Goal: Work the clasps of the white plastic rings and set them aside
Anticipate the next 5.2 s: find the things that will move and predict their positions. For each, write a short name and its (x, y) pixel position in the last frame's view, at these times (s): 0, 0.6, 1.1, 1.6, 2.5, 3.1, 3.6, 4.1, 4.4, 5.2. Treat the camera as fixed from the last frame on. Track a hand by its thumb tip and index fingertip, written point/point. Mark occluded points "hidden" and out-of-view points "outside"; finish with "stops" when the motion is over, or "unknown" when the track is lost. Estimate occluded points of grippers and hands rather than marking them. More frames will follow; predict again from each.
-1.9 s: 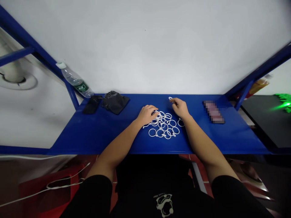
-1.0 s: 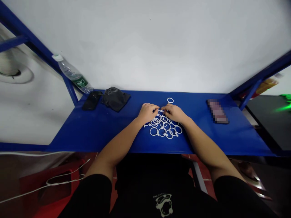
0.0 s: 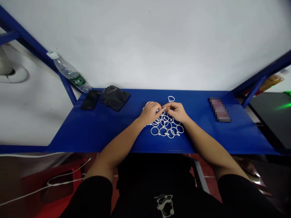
white plastic ring: (163, 110) (170, 98) (176, 100) stops
white plastic ring: hidden hidden (161, 111) (158, 106) (163, 108) (174, 102) (170, 104) (165, 107) (164, 106) (176, 94)
left hand: (163, 109)/(160, 112) (158, 105)/(157, 99) (158, 110)/(158, 110) (156, 103)/(156, 107) (163, 110)/(160, 110) (160, 110)/(160, 109) (157, 105)/(160, 103) (162, 107)/(161, 110) (162, 106)/(160, 109) (154, 103)/(158, 96)
right hand: (165, 110)/(163, 109) (175, 101)/(170, 98) (172, 100)/(170, 98) (163, 111)/(160, 107) (169, 106)/(163, 107) (177, 101)/(172, 96) (168, 102)/(167, 101) (164, 107)/(161, 106) (166, 106)/(160, 103) (175, 98)/(174, 94)

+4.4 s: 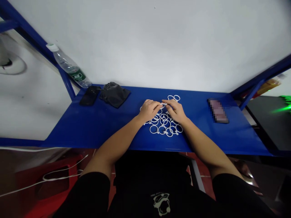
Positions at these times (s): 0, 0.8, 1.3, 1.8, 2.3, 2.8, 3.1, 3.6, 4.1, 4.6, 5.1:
white plastic ring: (164, 105) (176, 93) (171, 97) stops
white plastic ring: hidden (154, 97) (156, 99) (160, 102) (162, 107) (163, 111) (164, 109) (165, 107) (170, 101) stops
left hand: (162, 105)/(160, 108) (154, 102)/(159, 94) (158, 102)/(161, 99) (161, 103)/(160, 99) (161, 106)/(163, 104) (161, 110)/(161, 111) (161, 107)/(162, 108) (162, 108)/(163, 107) (158, 109)/(158, 109) (160, 104)/(160, 103) (164, 109)/(163, 106)
right hand: (166, 105)/(160, 102) (175, 97)/(174, 93) (175, 102)/(172, 97) (162, 108)/(161, 106) (167, 106)/(163, 105) (166, 113)/(163, 112) (166, 110)/(164, 110) (169, 107)/(164, 108) (169, 102)/(167, 98) (162, 108)/(160, 105) (162, 109)/(162, 111)

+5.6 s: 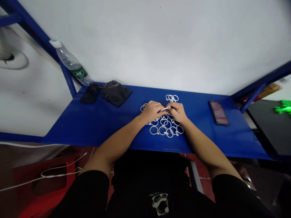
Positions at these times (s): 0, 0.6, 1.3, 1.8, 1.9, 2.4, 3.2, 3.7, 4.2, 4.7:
white plastic ring: (166, 108) (171, 103) (172, 101) (172, 101) (172, 101) (172, 101) (172, 101) hidden hidden hidden
white plastic ring: hidden (158, 110) (165, 107) (164, 108) (164, 108) (163, 108) (163, 110) (171, 98) (172, 97) hidden
white plastic ring: hidden hidden hidden hidden hidden hidden hidden hidden (161, 116) (164, 107)
left hand: (167, 112)/(162, 111) (157, 109)/(158, 109) (163, 107)/(164, 108) (162, 107)/(161, 108) (162, 107)/(163, 108) (161, 108)/(163, 107) (160, 108)/(163, 110) (158, 107)/(162, 104) (162, 117)/(163, 117) (162, 106)/(162, 107)
right hand: (169, 108)/(166, 110) (173, 100)/(171, 98) (167, 105)/(164, 107) (164, 107)/(164, 110) (164, 108)/(164, 110) (163, 110)/(165, 113) (162, 110)/(163, 113) (171, 101)/(170, 99) (172, 104)/(168, 103) (165, 109)/(164, 108)

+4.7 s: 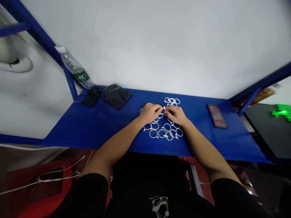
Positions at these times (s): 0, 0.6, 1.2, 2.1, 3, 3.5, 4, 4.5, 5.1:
white plastic ring: (163, 110) (166, 113) (171, 104) hidden hidden hidden hidden hidden hidden
white plastic ring: hidden hidden (159, 117) (162, 112) (162, 113) (162, 113) (171, 100) hidden hidden
left hand: (162, 109)/(161, 110) (165, 115)/(163, 116) (160, 114)/(159, 116) (161, 113)/(165, 112) (159, 110)/(166, 113) (159, 109)/(166, 114) (159, 109)/(163, 103) (162, 116)/(163, 115) (162, 117)/(163, 112)
right hand: (165, 112)/(163, 111) (168, 114)/(166, 115) (173, 103)/(172, 102) (164, 111)/(164, 113) (164, 113)/(165, 115) (163, 114)/(166, 116) (170, 105)/(171, 106) (167, 118)/(165, 115) (170, 112)/(166, 111)

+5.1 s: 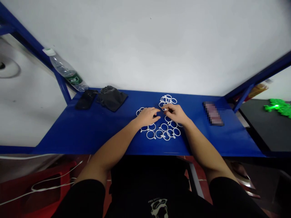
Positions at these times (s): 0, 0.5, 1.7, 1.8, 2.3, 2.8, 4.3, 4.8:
white plastic ring: hidden hidden (153, 119) (155, 116) (157, 110) (159, 110) (164, 103) hidden
left hand: (159, 117)/(160, 112) (160, 117)/(160, 113) (152, 117)/(152, 118) (153, 113)/(154, 116) (157, 108)/(157, 106) (159, 110)/(161, 108) (151, 106)/(154, 103) (147, 110)/(146, 109)
right hand: (166, 112)/(162, 110) (168, 108)/(162, 109) (168, 104)/(165, 101) (166, 105)/(163, 103) (157, 115)/(156, 112) (158, 112)/(159, 104) (162, 106)/(164, 108) (163, 106)/(164, 106)

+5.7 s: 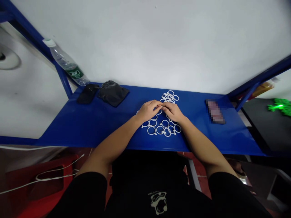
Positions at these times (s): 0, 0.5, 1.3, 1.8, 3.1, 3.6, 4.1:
white plastic ring: (160, 108) (163, 108) (161, 111) (161, 111) (166, 101) hidden hidden
white plastic ring: hidden hidden hidden hidden (154, 116) (155, 108) (159, 107)
left hand: (160, 106)/(162, 105) (161, 109)/(161, 108) (160, 108)/(159, 109) (162, 109)/(159, 111) (156, 112)/(157, 108) (154, 106)/(154, 106) (156, 103)/(157, 102)
right hand: (162, 108)/(158, 108) (166, 110)/(164, 109) (162, 108)/(162, 110) (163, 110)/(162, 111) (169, 103)/(166, 101) (162, 106)/(161, 102) (159, 111)/(159, 109)

